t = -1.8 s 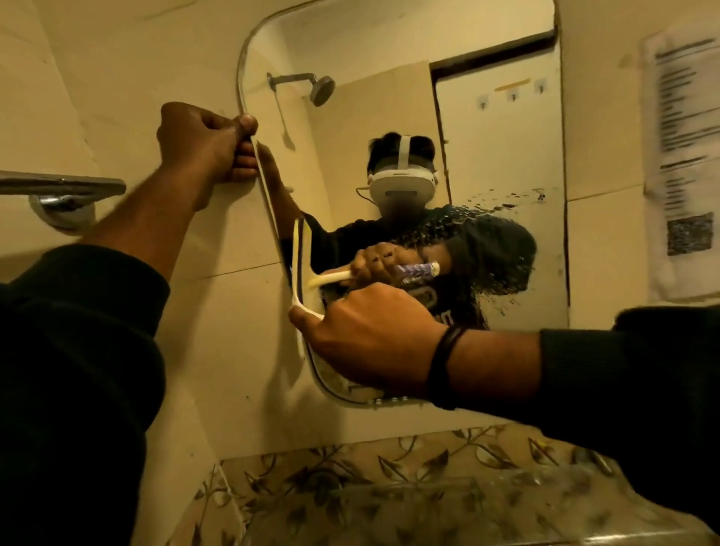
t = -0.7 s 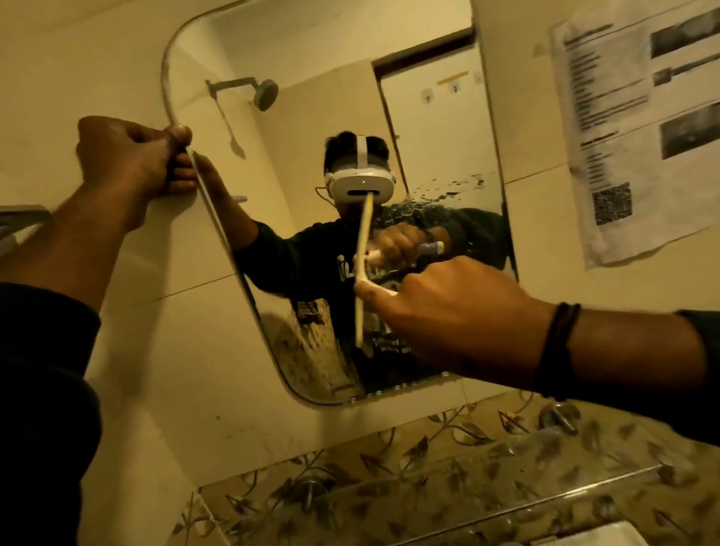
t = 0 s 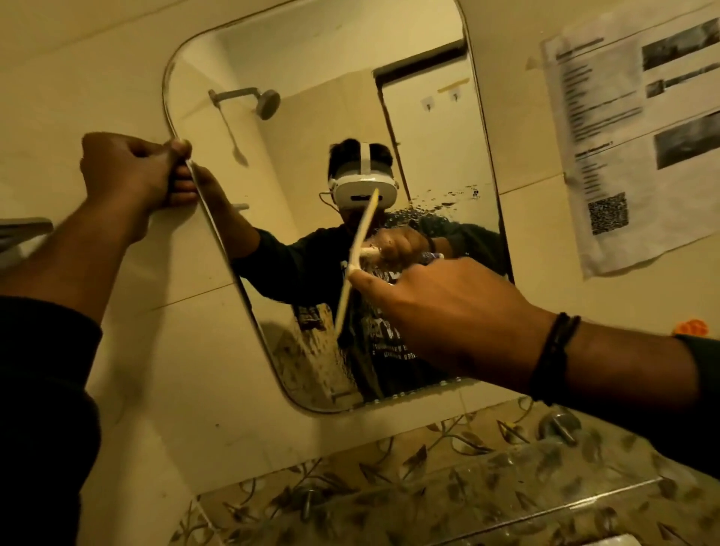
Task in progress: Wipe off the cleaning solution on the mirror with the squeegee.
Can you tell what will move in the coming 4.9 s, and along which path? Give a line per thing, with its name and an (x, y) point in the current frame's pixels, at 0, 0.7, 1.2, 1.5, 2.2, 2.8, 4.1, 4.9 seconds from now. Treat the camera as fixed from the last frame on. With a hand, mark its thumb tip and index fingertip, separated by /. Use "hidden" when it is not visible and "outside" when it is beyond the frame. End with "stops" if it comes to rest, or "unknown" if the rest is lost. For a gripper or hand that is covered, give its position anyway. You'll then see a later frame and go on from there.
white squeegee with blue blade: (356, 268) (359, 218) (378, 230) (405, 246) (434, 240) (461, 236) (421, 264) (391, 324)
right hand: (407, 310)/(368, 273) (381, 253)/(356, 202) (398, 276)/(383, 220) (417, 291)/(407, 237) (449, 277)/(436, 226) (472, 274)/(462, 223) (434, 308)/(432, 253) (400, 396)/(398, 328)

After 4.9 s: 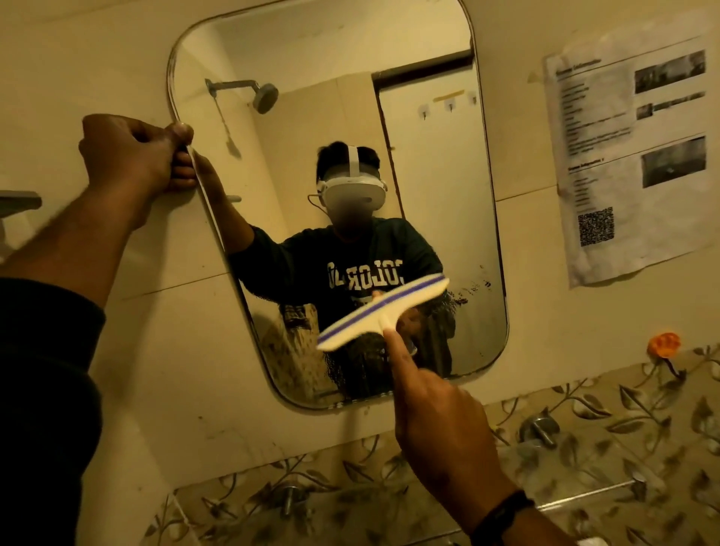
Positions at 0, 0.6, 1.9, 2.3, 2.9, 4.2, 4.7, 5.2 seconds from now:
white squeegee with blue blade: (386, 321) (383, 361) (302, 320) (288, 322) (266, 307) (407, 413) (376, 375) (347, 339)
left hand: (183, 122)/(182, 136) (185, 123)/(181, 135) (185, 143)/(183, 147) (185, 144)/(182, 148) (171, 151)/(184, 153) (161, 146)/(182, 153) (201, 292)/(213, 290) (247, 324)/(248, 325)
right hand: (391, 393)/(394, 325) (390, 436)/(388, 364) (318, 406)/(302, 328) (308, 414)/(295, 334) (291, 386)/(272, 309) (403, 510)/(386, 430) unknown

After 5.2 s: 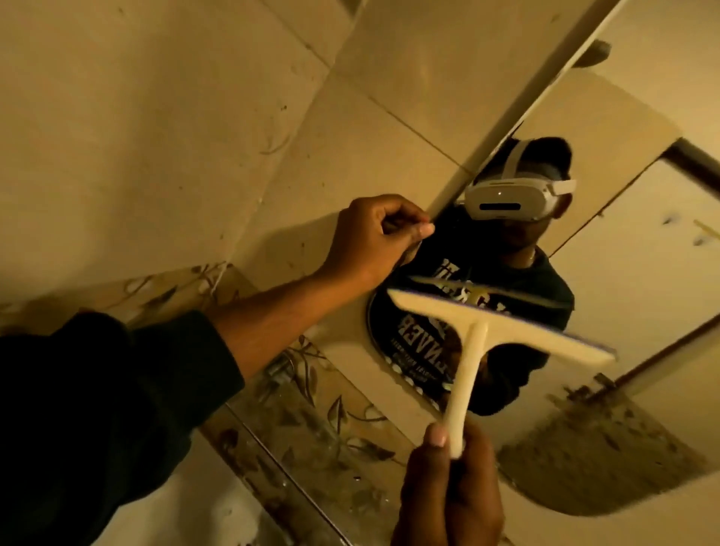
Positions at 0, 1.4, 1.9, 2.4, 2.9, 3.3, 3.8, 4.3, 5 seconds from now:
white squeegee with blue blade: (479, 340) (429, 332) (481, 366) (504, 434) (514, 446) (664, 420) (644, 470) (603, 503) (590, 519)
left hand: (423, 229)/(421, 230) (423, 224)/(429, 225) (424, 228)/(429, 225) (422, 226)/(422, 213) (423, 224)/(430, 219) (425, 225)/(438, 226) (427, 222)/(432, 222) (425, 220)/(432, 224) (424, 225)/(437, 227)
right hand: (389, 471)/(383, 473) (423, 388)/(432, 398) (467, 441)/(472, 467) (493, 517)/outside (512, 527)/outside (661, 505)/(604, 499) outside outside outside

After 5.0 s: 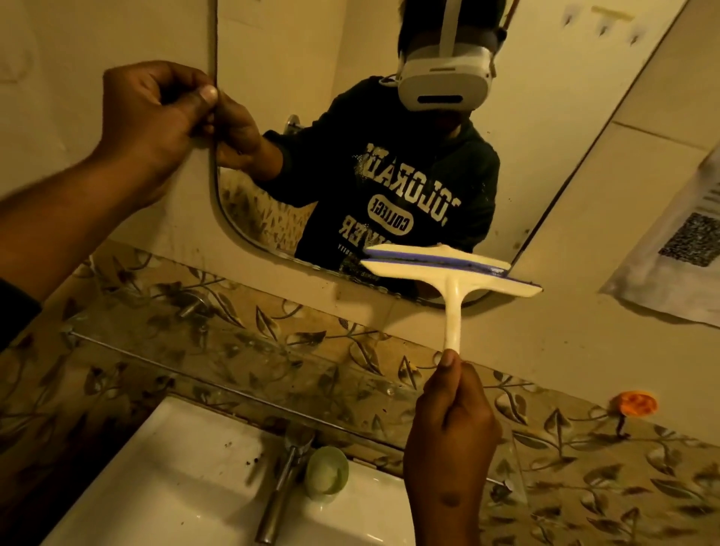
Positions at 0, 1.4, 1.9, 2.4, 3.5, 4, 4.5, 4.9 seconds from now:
white squeegee with blue blade: (453, 292) (349, 245) (430, 305) (466, 157) (473, 320) (430, 316) (388, 307) (324, 290)
left hand: (211, 87)/(219, 81) (216, 88)/(220, 83) (213, 77)/(219, 82) (211, 89)/(212, 82) (213, 82)/(213, 88) (199, 89)/(208, 93) (210, 87)/(219, 93) (209, 82)/(215, 87)
right hand: (449, 360)/(420, 377) (354, 301)/(364, 335) (433, 370)/(420, 383) (444, 233)/(409, 270) (461, 382)/(412, 396) (397, 366)/(359, 370) (357, 367)/(316, 388) (297, 342)/(258, 356)

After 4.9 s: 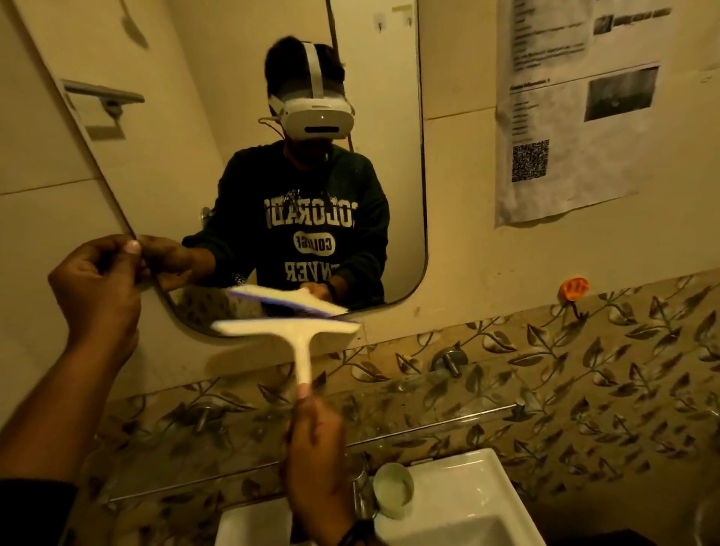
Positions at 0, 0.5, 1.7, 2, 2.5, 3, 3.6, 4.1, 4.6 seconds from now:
white squeegee with blue blade: (299, 340) (251, 369) (190, 259) (230, 219) (283, 219) (300, 289) (243, 298) (345, 307) (451, 330)
left hand: (125, 237)/(131, 237) (129, 239)/(131, 238) (173, 350)/(174, 351) (194, 381)/(193, 383) (204, 387)/(206, 389) (197, 359)/(153, 307) (212, 355)/(165, 305) (221, 359)/(176, 308) (229, 365)/(174, 321)
right hand: (299, 391)/(276, 421) (258, 410)/(256, 436) (218, 297)/(259, 320) (252, 264)/(267, 304) (296, 266)/(295, 303) (309, 335)/(311, 363) (259, 346)/(284, 356) (365, 357)/(382, 363) (465, 357)/(465, 396)

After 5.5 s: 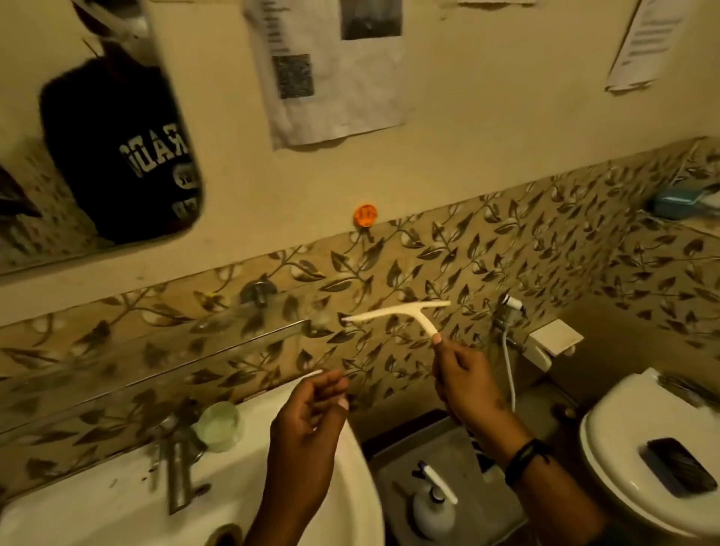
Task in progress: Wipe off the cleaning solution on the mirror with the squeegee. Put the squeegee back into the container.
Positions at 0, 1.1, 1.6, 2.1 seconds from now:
white squeegee with blue blade: (417, 314) (482, 410) (460, 455) (455, 455)
left hand: (342, 399)/(344, 372) (460, 454)/(440, 428) (423, 470)/(417, 469) (422, 466)/(415, 465)
right hand: (436, 333)/(432, 371) (493, 421)/(492, 437) (468, 464)/(470, 477) (461, 469)/(465, 481)

